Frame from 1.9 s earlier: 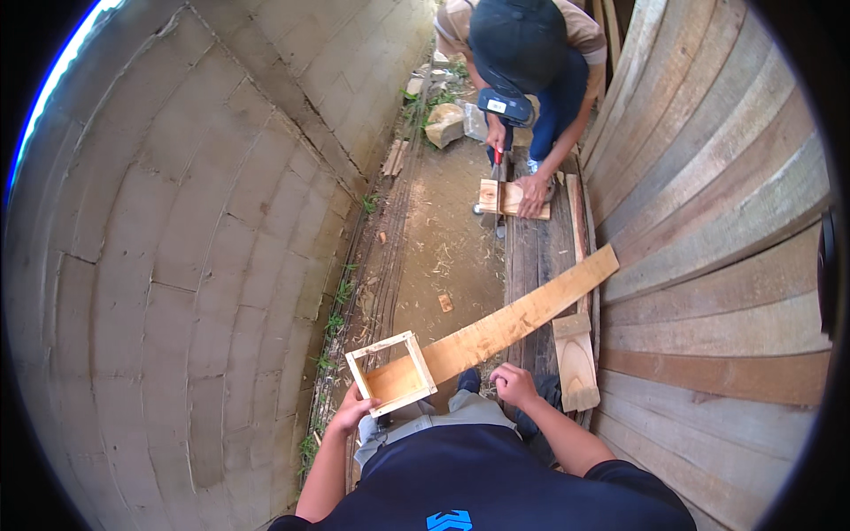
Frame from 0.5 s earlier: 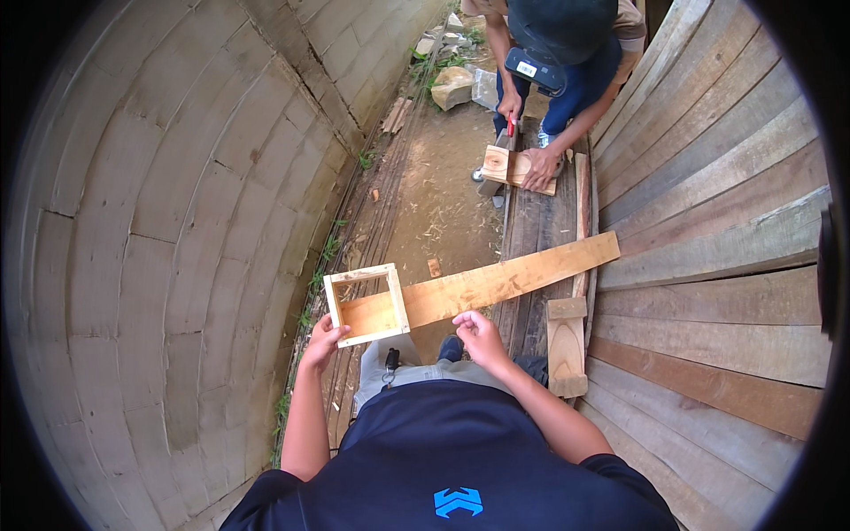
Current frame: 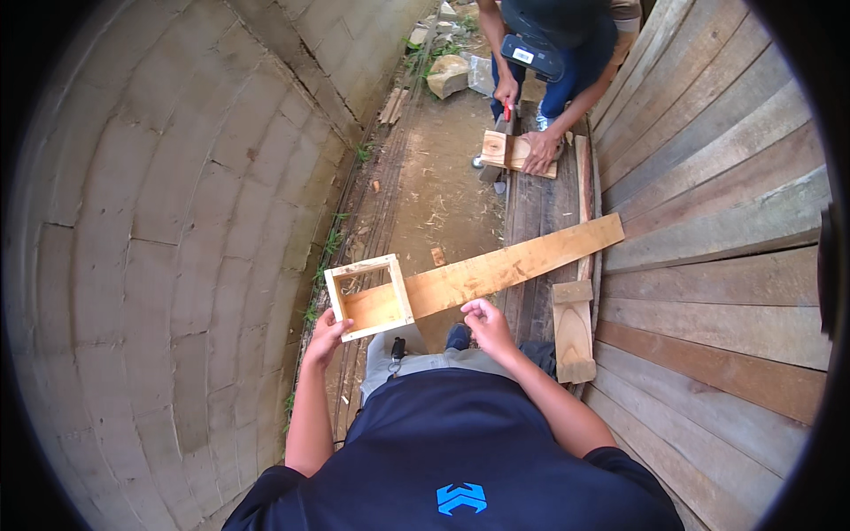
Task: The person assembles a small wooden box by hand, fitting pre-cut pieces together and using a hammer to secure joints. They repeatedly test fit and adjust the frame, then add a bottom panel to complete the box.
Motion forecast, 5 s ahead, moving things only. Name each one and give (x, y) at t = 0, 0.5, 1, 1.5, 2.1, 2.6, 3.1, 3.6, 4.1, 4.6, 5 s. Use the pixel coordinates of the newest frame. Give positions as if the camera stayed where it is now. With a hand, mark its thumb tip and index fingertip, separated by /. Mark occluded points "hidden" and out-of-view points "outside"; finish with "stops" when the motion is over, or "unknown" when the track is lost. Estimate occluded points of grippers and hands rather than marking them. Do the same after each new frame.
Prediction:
left hand: (352, 320)/(348, 307) (354, 321)/(347, 307) (353, 322)/(349, 312) (350, 314)/(348, 307) (350, 316)/(348, 306) (350, 318)/(347, 306) (351, 320)/(348, 307) (352, 326)/(347, 312) (358, 334)/(349, 313) stops
right hand: (468, 317)/(464, 311) (454, 321)/(449, 316) (425, 330)/(419, 298) (411, 325)/(397, 302) (409, 324)/(401, 309) (404, 324)/(395, 310) (403, 326)/(398, 315) (436, 326)/(434, 292) (459, 324)/(455, 319) (437, 325)/(433, 288) (437, 330)/(431, 290)

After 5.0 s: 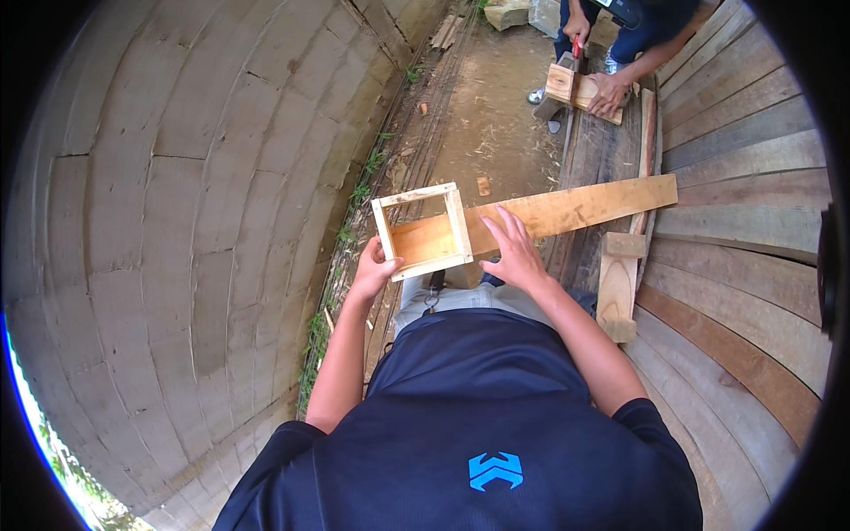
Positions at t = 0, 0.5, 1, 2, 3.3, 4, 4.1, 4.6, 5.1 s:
square wooden box frame: (421, 231) (422, 229) (422, 231) (419, 240) (393, 225) (386, 226) (387, 223) (333, 190) (292, 151)
long thin wooden plank: (542, 214) (542, 215) (541, 213) (548, 217) (533, 209) (546, 202) (557, 205) (535, 181) (532, 191)
left hand: (402, 259)/(396, 237) (401, 260)/(393, 239) (402, 259)/(392, 233) (399, 271)/(395, 250) (373, 252)/(373, 242) (367, 254)/(364, 240) (367, 251)/(365, 237) (305, 216)/(314, 215) (263, 171)/(276, 165)
right hand: (487, 261)/(487, 217) (505, 266)/(509, 222) (509, 262)/(515, 221) (521, 255)/(522, 233) (470, 282)/(469, 276) (529, 242)/(523, 242) (539, 227)/(533, 225) (510, 200)/(515, 195) (457, 204)/(468, 192)

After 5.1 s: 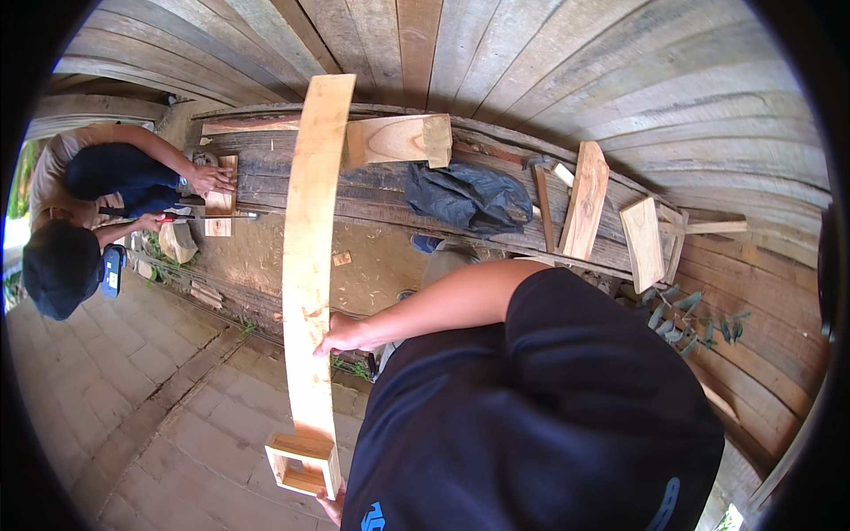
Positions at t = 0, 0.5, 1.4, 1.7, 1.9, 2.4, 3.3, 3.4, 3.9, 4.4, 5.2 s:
square wooden box frame: (303, 465) (295, 377) (363, 306) (428, 248) (432, 242) (430, 280) (441, 287) (442, 287) (435, 283) (415, 268) (357, 266)
long thin wooden plank: (308, 259) (424, 241) (529, 263) (549, 245) (552, 240) (558, 257) (560, 259) (560, 259) (558, 257) (556, 250) (523, 256)
thick wooden slab with angled end: (584, 200) (584, 200) (584, 200) (584, 200) (584, 200) (584, 200) (590, 186) (591, 184) (625, 147) (686, 259) (671, 256)
left hand: (317, 490)/(317, 474) (296, 411)/(295, 389) (350, 341)/(341, 314) (409, 284)/(397, 258) (416, 277)/(404, 250) (420, 311)/(403, 287) (432, 317)/(412, 296) (433, 317)/(415, 295) (422, 314)/(408, 287) (400, 297)/(387, 275) (339, 294)/(320, 272)
right hand: (317, 353)/(308, 339) (401, 295)/(404, 280) (516, 280)/(520, 278) (556, 259)/(554, 255) (579, 262)/(588, 259) (557, 184)/(558, 175) (568, 201)/(605, 184) (570, 201)/(606, 182) (594, 176)/(636, 152) (673, 254)/(704, 265) (666, 231)/(673, 231)

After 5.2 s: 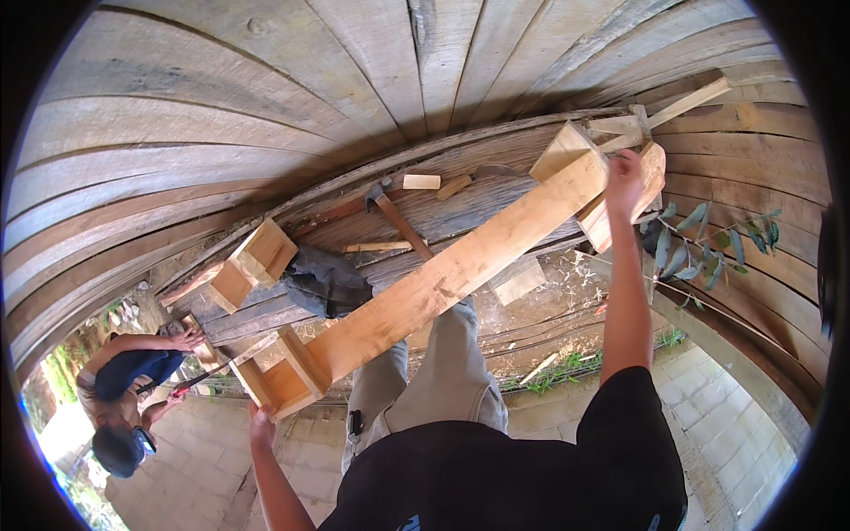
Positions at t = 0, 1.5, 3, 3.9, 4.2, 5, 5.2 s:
square wooden box frame: (280, 373) (304, 367) (285, 395) (282, 398) (279, 396) (270, 393) (267, 395)
long thin wooden plank: (445, 277) (425, 308) (353, 405) (341, 415) stops
thick wooden slab with angled end: (627, 199) (597, 274) stops
knife with wooden handle: (473, 177) (323, 300) (272, 349) (268, 355) (268, 354) (262, 343) (259, 352)
left hand: (267, 405)/(260, 387) (292, 405)/(280, 384) (264, 417)/(268, 411) (262, 422)/(269, 410) (260, 421)/(267, 409) (248, 423)/(256, 411) (248, 423)/(254, 410)
right hand: (609, 163)/(621, 158) (326, 333)/(345, 317) (300, 373)/(292, 345) (299, 375)/(294, 351) (297, 374)/(293, 351) (289, 364)/(289, 338) (285, 373)/(284, 343)

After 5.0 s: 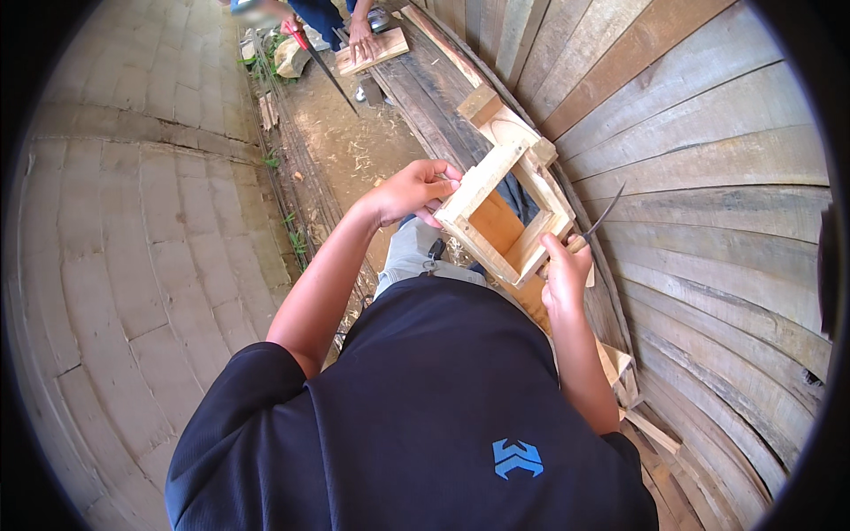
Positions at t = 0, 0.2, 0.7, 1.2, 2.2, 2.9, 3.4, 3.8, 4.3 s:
square wooden box frame: (505, 212) (507, 212) (506, 215) (507, 215) (496, 208) (451, 191) (451, 192) (444, 188) (457, 187)
long thin wooden plank: (539, 303) (539, 304) (543, 304) (542, 304) (565, 308) (535, 297) (532, 293) (524, 289) (529, 285)
knife with wooden handle: (591, 231) (593, 233) (593, 239) (593, 240) (574, 233) (509, 263) (475, 248) (474, 255) (448, 288)
left hand: (463, 183)/(464, 187) (462, 183)/(464, 185) (464, 183)/(465, 185) (463, 182)/(464, 184) (461, 195)/(447, 178) (426, 182)/(427, 176) (420, 182)/(423, 176) (414, 179)/(417, 171) (431, 180)/(431, 174)
right hand: (543, 236)/(564, 235) (544, 237)/(566, 235) (546, 239)/(570, 238) (544, 240)/(568, 239) (529, 223)/(546, 234) (497, 273)/(487, 279) (471, 263)/(470, 264) (471, 271)/(465, 269) (443, 302)/(440, 302)

